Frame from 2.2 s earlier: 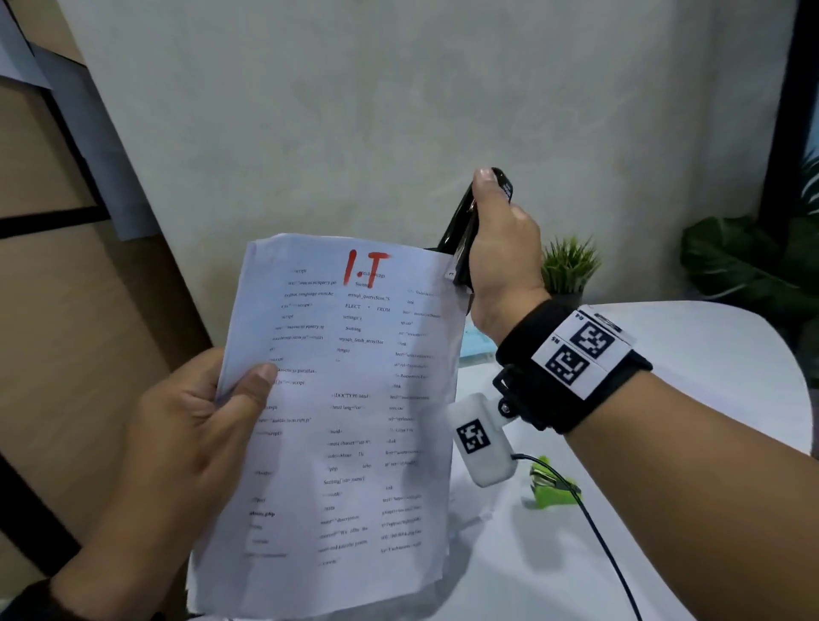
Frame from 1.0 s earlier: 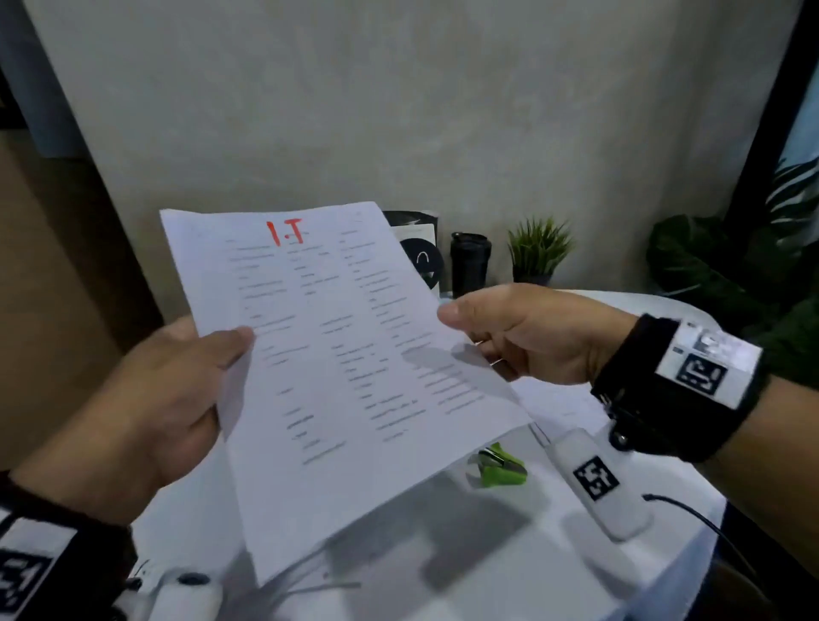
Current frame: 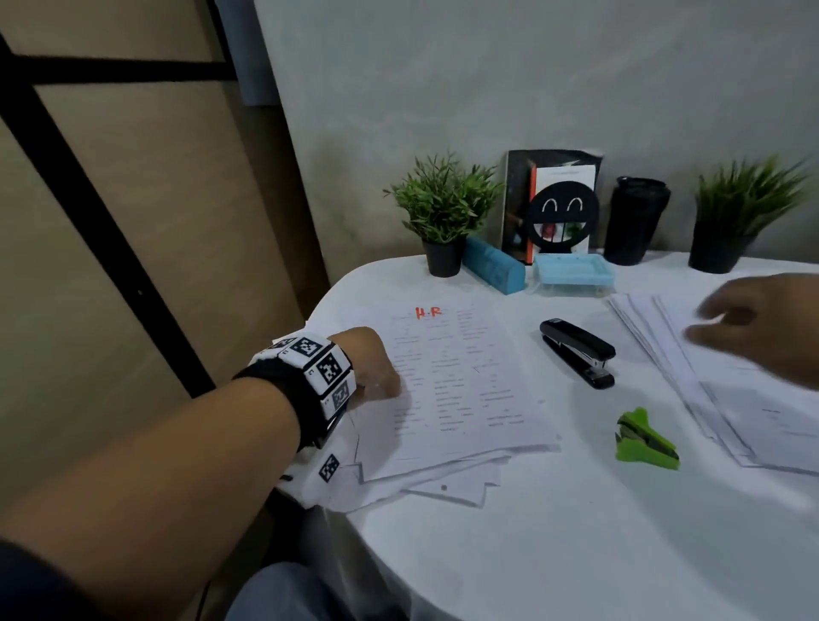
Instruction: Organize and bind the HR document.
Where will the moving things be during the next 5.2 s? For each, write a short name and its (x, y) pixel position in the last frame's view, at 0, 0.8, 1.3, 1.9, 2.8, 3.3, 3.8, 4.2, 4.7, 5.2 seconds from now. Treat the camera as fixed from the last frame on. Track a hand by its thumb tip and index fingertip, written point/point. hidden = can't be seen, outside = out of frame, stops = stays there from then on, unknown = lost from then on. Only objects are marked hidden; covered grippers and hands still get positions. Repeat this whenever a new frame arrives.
white papers marked H.R in red: (444, 367) (448, 320) (498, 270) (426, 191) (531, 126) (555, 94) (590, 80) (575, 150) (406, 245) (483, 115)
green staple remover: (645, 440) (645, 440) (645, 440) (645, 440) (492, 220) (457, 212) (458, 209) (485, 213) (623, 453) (634, 457)

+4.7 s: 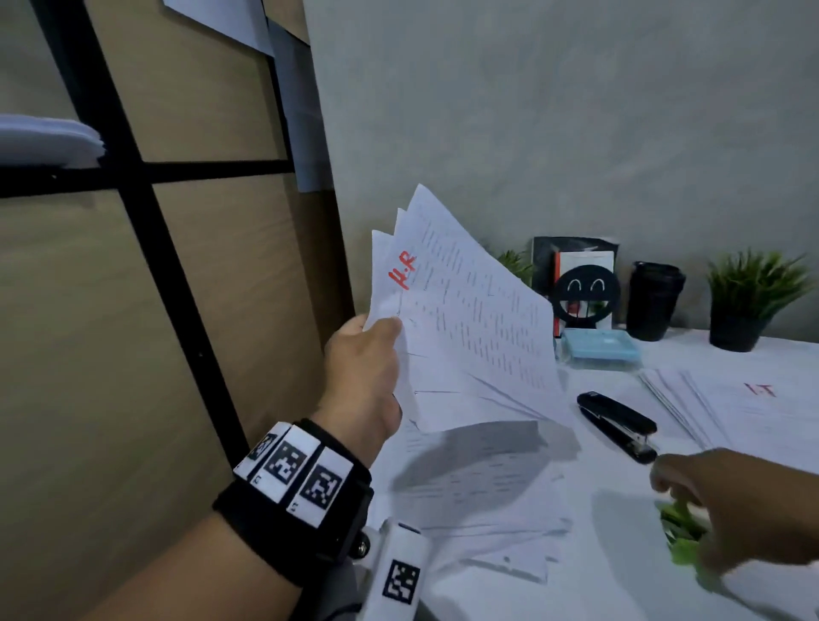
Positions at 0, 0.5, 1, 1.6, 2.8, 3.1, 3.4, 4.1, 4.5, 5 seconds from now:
white papers marked H.R in red: (471, 327) (554, 237) (599, 306) hidden hidden (582, 287) (535, 348) (435, 327) (467, 337) (476, 330)
green staple remover: (682, 530) (693, 535) (705, 539) (705, 539) (705, 539) (705, 539) (700, 539) (688, 539) (657, 484) (647, 489)
left hand: (395, 317)/(407, 314) (460, 285)/(475, 285) (478, 304)/(487, 310) unknown
right hand: (708, 590)/(677, 523) (478, 295)/(478, 306) (542, 311)/(557, 307) unknown

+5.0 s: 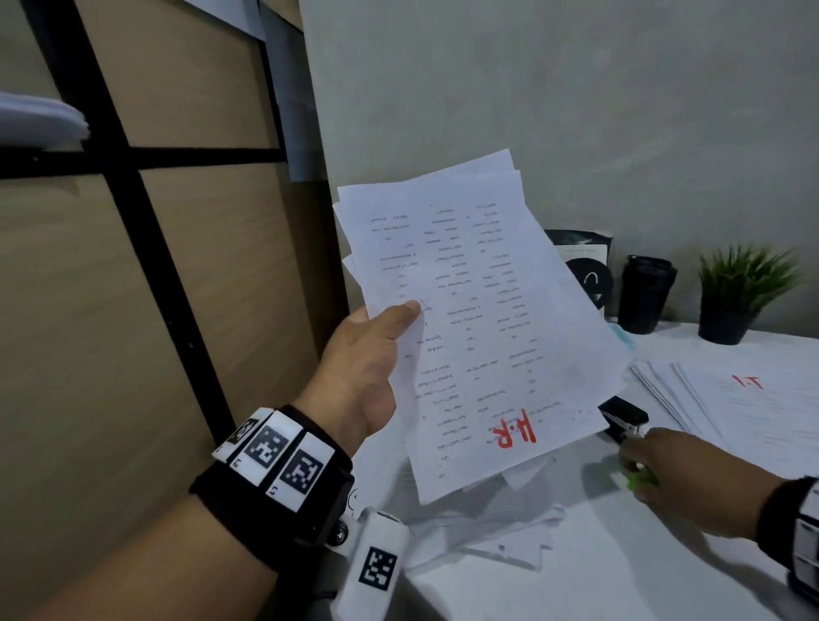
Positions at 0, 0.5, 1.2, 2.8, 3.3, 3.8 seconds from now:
white papers marked H.R in red: (473, 320) (500, 318) (523, 290) (515, 265) (533, 295) hidden
green staple remover: (640, 478) (587, 360) (524, 321) hidden (671, 505) (671, 505)
left hand: (416, 308)/(424, 294) (454, 306)/(463, 297) (480, 311)/(508, 311) (466, 290)/(476, 274) (476, 297)/(477, 315) unknown
right hand: (628, 487)/(630, 481) (576, 399)/(564, 347) (510, 343)/(525, 335) (479, 296)/(480, 310) (552, 312)/(570, 312) unknown

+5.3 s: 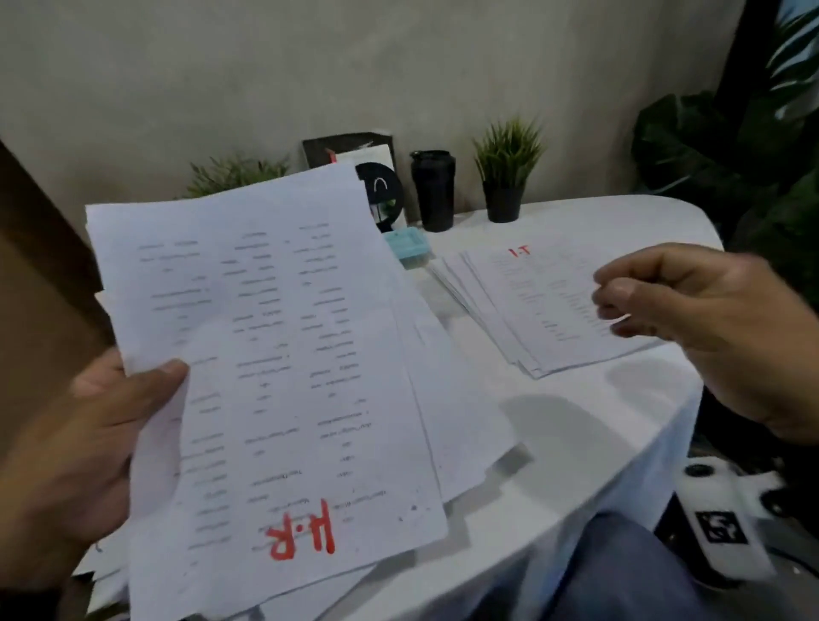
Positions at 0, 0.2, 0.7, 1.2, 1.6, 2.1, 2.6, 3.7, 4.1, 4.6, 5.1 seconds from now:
white papers marked H.R in red: hidden (239, 391) (180, 380) (185, 360) (29, 153) (180, 310) (179, 312) (146, 324) (7, 307) (2, 330) (12, 348)
black stapler: (404, 330) (404, 330) (404, 330) (404, 330) (404, 330) (404, 330) (404, 330) (404, 330) (398, 323) (401, 207) outside

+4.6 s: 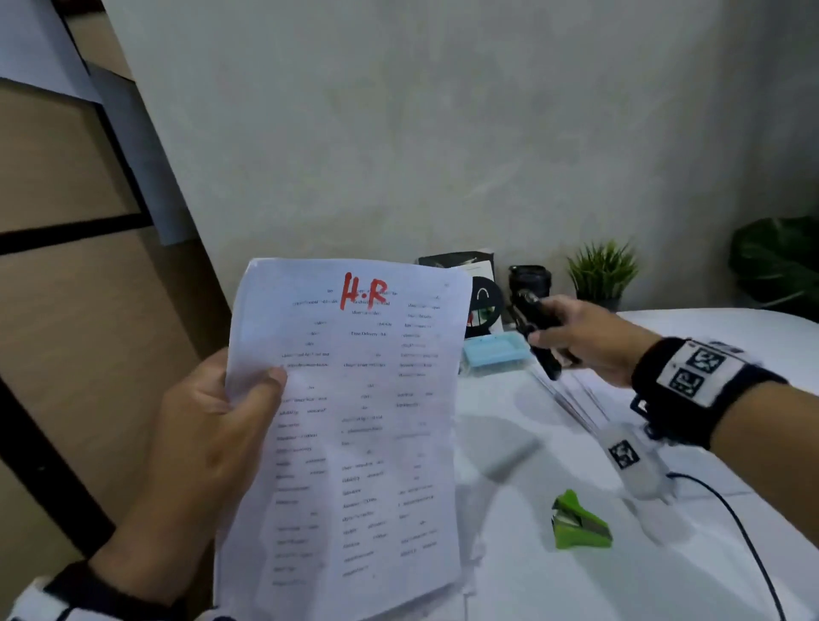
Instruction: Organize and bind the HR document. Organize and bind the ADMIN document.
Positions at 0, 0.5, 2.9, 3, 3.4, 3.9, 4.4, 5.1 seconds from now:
white papers marked H.R in red: (346, 435) (404, 458) (603, 438) stops
white papers marked ADMIN in red: hidden hidden (376, 509) (376, 508) (374, 506) (374, 496) (409, 423) (451, 423)
black stapler: (537, 333) (523, 214) (516, 449) stops
green staple remover: (580, 522) (580, 522) (580, 522) (575, 532) (551, 509) (569, 517) (563, 394) (597, 368)
left hand: (272, 366)/(279, 361) (330, 373)/(337, 384) (310, 525)/(292, 536) (313, 533)/(296, 537) (295, 539)/(292, 512) (310, 516)/(331, 481) (367, 478)/(374, 413) (325, 346)/(331, 346)
right hand: (527, 341)/(522, 321) (537, 151)/(516, 186) unknown

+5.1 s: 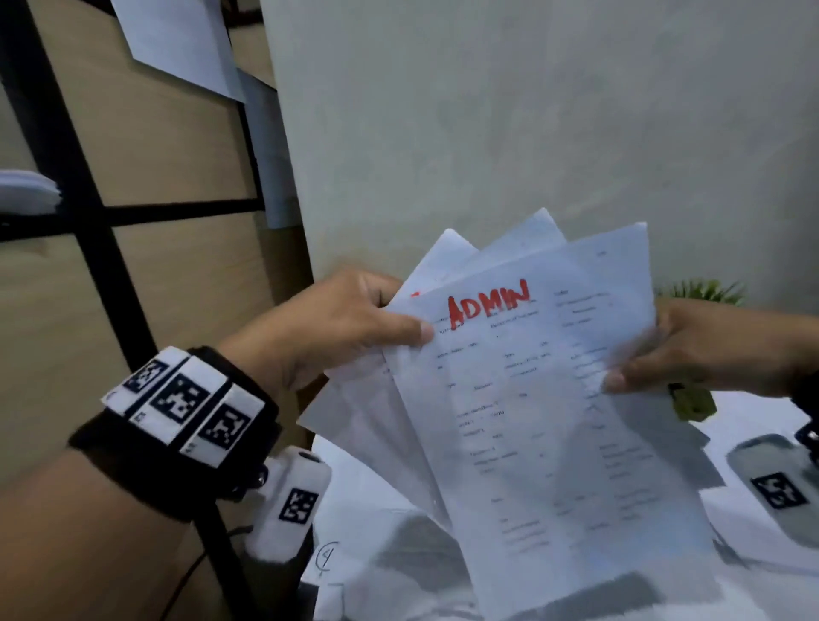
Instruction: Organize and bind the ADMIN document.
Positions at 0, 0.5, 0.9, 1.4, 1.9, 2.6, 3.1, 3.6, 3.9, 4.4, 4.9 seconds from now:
white papers marked ADMIN in red: (550, 416) (429, 382) (440, 372) (458, 338) (481, 332) (509, 309) (513, 318) (467, 351) (439, 324) (493, 311) (516, 318)
green staple remover: (692, 402) (678, 467) (656, 511) (627, 569) (555, 420) (488, 406) (486, 407) (562, 425) (615, 549) (613, 543) (608, 535)
left hand: (425, 333)/(430, 334) (357, 410)/(367, 391) (383, 416)/(388, 392) (400, 407)/(406, 384) (419, 393)/(429, 371) (442, 378)/(450, 361) (452, 385)/(477, 378) (414, 384)/(426, 367) (385, 360)/(397, 342) (424, 363)/(434, 361) (452, 375)/(482, 359)
right hand: (601, 398)/(593, 387) (646, 457)/(621, 432) (605, 559)/(597, 546) (645, 610)/(592, 555) (568, 435)/(528, 413) (470, 422)/(486, 409) (474, 418)/(493, 421) (537, 445)/(540, 413) (616, 577)/(582, 514) (441, 383)/(445, 396) (458, 393)/(459, 403)

